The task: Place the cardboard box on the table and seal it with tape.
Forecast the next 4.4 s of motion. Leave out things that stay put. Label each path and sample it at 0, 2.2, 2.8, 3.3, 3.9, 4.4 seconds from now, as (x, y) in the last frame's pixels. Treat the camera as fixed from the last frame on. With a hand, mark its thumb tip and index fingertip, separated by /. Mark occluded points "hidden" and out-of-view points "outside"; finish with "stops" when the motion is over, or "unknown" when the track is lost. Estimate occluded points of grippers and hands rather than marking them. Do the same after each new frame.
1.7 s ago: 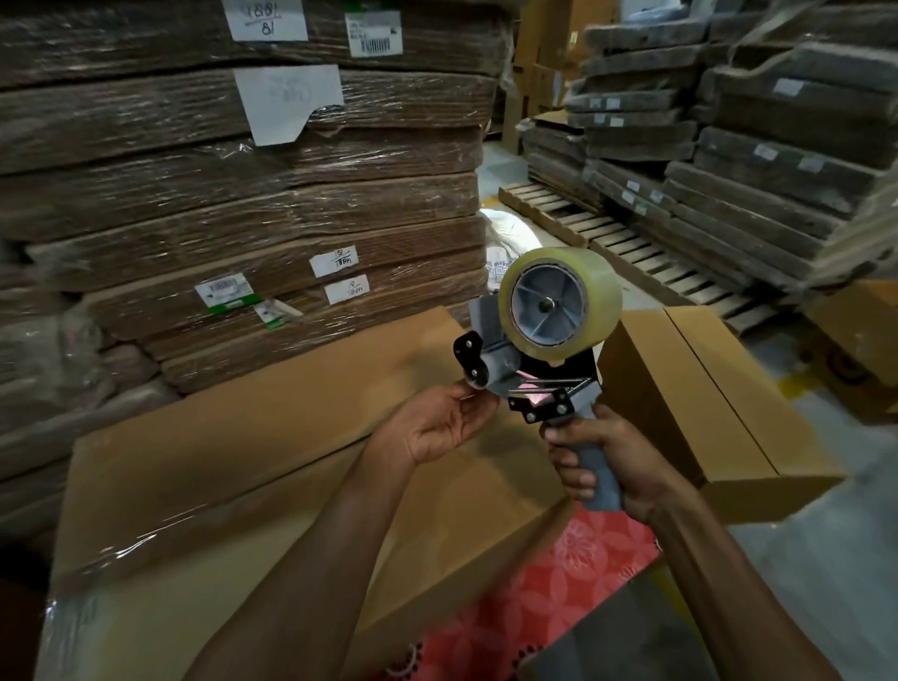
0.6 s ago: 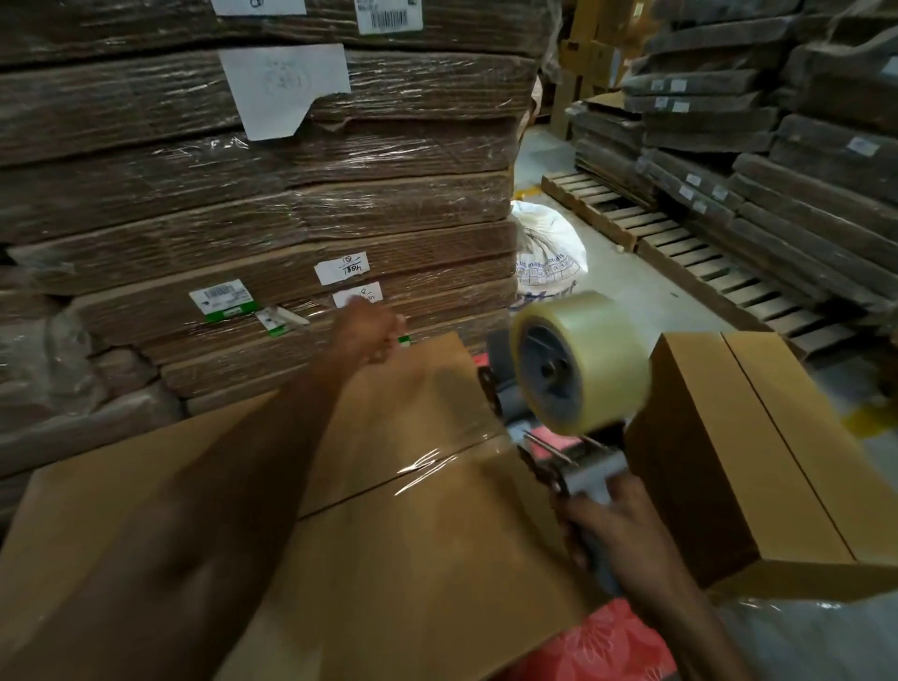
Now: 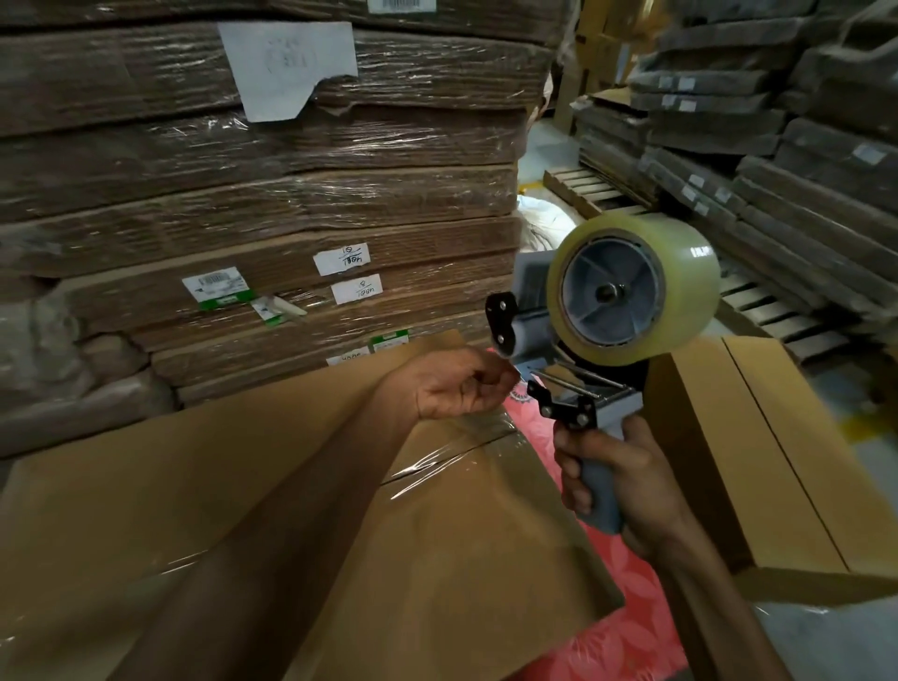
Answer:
wide brown cardboard box: (316, 527) (291, 520) (250, 529) (254, 523) (262, 517) (251, 519)
tape dispenser gun with clear tape: (589, 351) hidden (569, 481) (600, 506) (636, 553) (661, 603)
left hand: (499, 380)/(502, 381) (466, 353)/(464, 354) (508, 406)/(493, 382) (501, 373)/(473, 341) (554, 485)/(551, 476) (587, 496)/(566, 486)

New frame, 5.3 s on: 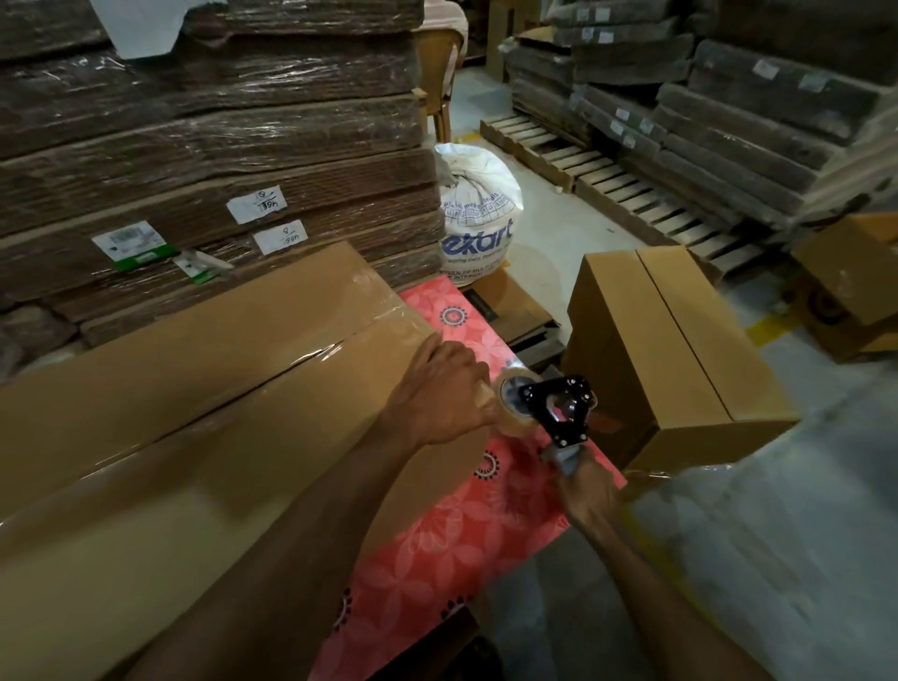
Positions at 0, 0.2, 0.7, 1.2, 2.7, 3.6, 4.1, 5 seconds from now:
wide brown cardboard box: (217, 428) (216, 445) (233, 422) (236, 423) (177, 526) outside hidden hidden
tape dispenser gun with clear tape: (550, 410) (541, 429) (549, 428) stops
left hand: (505, 411)/(485, 386) (501, 426)/(490, 403) (353, 281)/(347, 266) (352, 247)/(359, 250) (18, 531)/outside outside unknown
right hand: (550, 462)/(567, 463) (541, 471)/(560, 483) (404, 326)/(401, 321) (348, 281)/(358, 259) (456, 443)/(468, 404) (420, 474)/(473, 441) outside/(96, 500) outside

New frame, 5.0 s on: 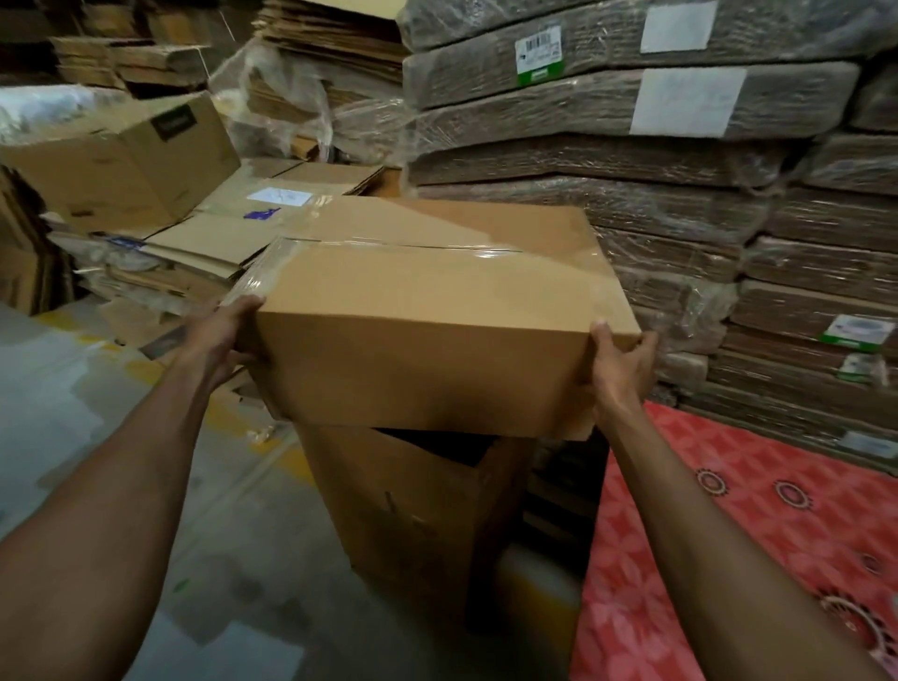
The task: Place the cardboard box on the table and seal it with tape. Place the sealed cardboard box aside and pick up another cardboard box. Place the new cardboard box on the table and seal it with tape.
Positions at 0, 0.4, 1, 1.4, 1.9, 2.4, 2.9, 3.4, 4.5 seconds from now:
wide brown cardboard box: (435, 309) (443, 323) (625, 404) stops
left hand: (266, 295)/(249, 299) (284, 310)/(250, 306) (847, 449)/(845, 444) outside outside outside outside outside outside
right hand: (603, 320)/(625, 334) (614, 317)/(633, 328) outside outside unknown

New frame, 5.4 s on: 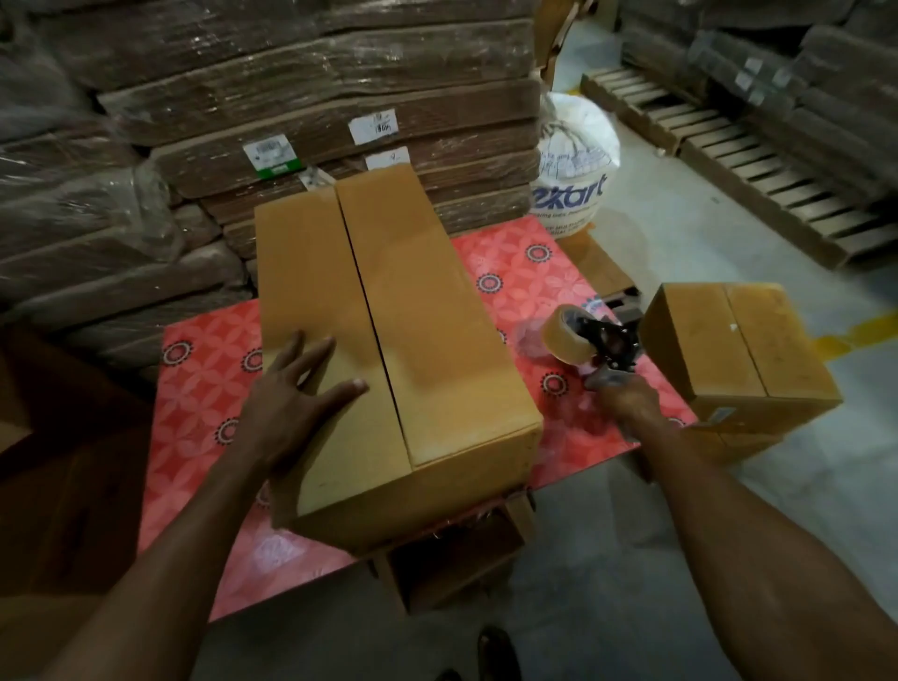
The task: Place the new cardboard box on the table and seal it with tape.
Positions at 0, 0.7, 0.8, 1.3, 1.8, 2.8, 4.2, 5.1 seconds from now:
tape dispenser gun with clear tape: (596, 344) (505, 196) (471, 208) (388, 193) (381, 210) (376, 236) (434, 281) (450, 300)
long brown cardboard box: (386, 351) (460, 382) (466, 376) (466, 376) (466, 376) (466, 376) (474, 363) (427, 347)
left hand: (364, 381)/(332, 334) (457, 408)/(423, 390) (398, 308)/(399, 352) (342, 250)/(358, 257) (323, 241)/(334, 239) (319, 215)/(315, 224) (371, 229)/(339, 213) (350, 197)/(314, 189)
right hand: (586, 397)/(589, 395) (505, 269)/(505, 269) (476, 283)/(474, 283) (377, 265)/(379, 261) (371, 264)/(380, 268) (385, 289)/(385, 294) (451, 343)/(455, 346) (452, 363)/(456, 376)

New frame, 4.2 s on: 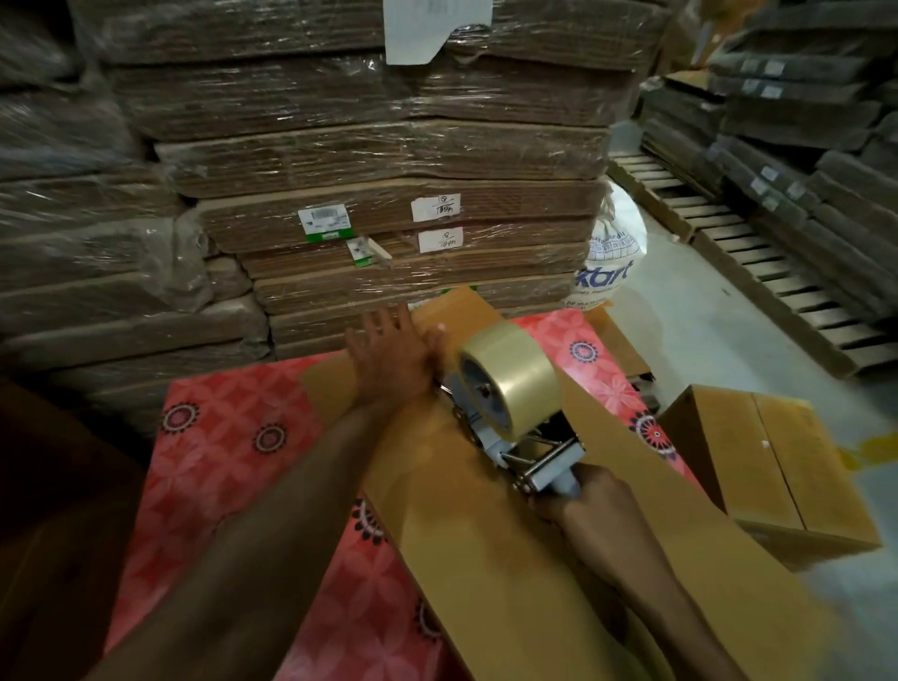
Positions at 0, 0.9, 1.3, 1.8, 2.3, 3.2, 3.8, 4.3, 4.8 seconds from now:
tape dispenser gun with clear tape: (512, 414) (540, 451) (515, 432) (576, 493) (582, 494) (704, 662) (674, 656) outside (740, 522)
long brown cardboard box: (540, 506) (483, 474) (470, 460) (447, 426) (454, 431) (472, 454) (493, 486) (495, 483) (509, 474)
left hand: (437, 331)/(400, 305) (415, 289)/(373, 271) (449, 356)/(411, 310) (442, 312)/(397, 292) (491, 440)/(456, 374) (512, 412)/(458, 375) (617, 595)/(581, 488) (616, 599)/(600, 505) (614, 588)/(587, 505)
right hand: (538, 507)/(545, 514) (549, 547)/(557, 570) (532, 519)/(541, 546) (590, 594)/(613, 630) (613, 608)/(619, 630) outside outside outside (726, 620)/(745, 601)

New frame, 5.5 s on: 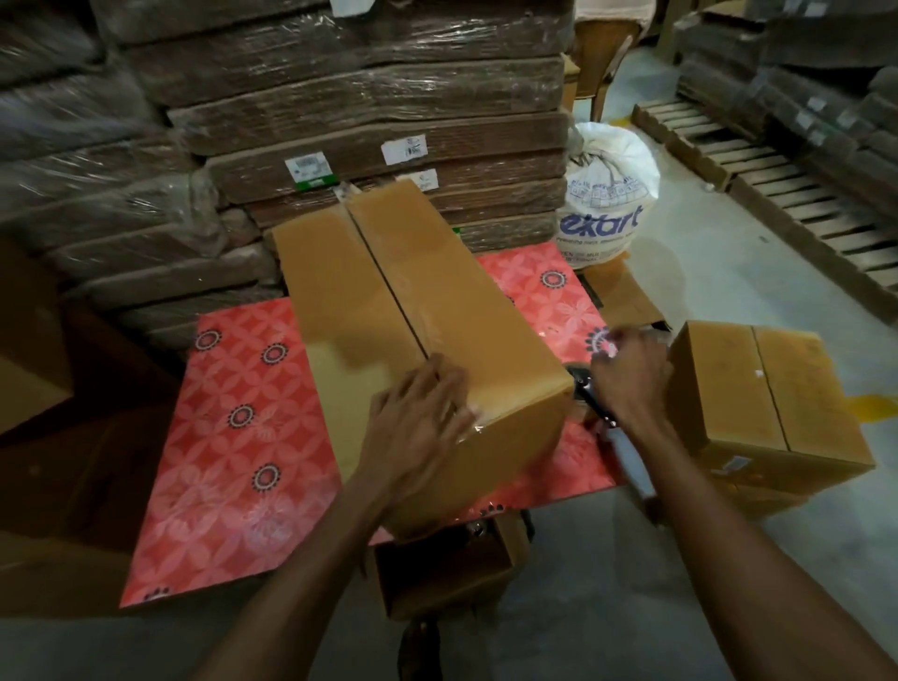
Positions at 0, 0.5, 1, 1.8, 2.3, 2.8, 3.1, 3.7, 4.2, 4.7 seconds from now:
tape dispenser gun with clear tape: (600, 407) (600, 407) (600, 407) (600, 407) (600, 407) (600, 407) (600, 407) (600, 407) (613, 398) (627, 206)
long brown cardboard box: (414, 344) (426, 346) (426, 339) (410, 340) (407, 356) (403, 362) (350, 369) (271, 439) (296, 394) (288, 385)
left hand: (472, 406)/(461, 360) (361, 245)/(355, 228) (356, 225)/(355, 202) (371, 269)/(375, 245) (398, 326)/(403, 297) (396, 328)/(397, 297) (356, 367)/(333, 352) (450, 489)/(432, 377) (456, 450)/(451, 344) (481, 335)/(479, 331)
right hand: (601, 360)/(615, 341) (371, 263)/(374, 267) (353, 243)/(359, 219) (369, 332)/(397, 303) (385, 362)/(407, 323) (437, 461)/(453, 413) (453, 437)/(450, 401) (538, 369)/(525, 360) (599, 427)/(640, 439) (588, 283)/(580, 284)

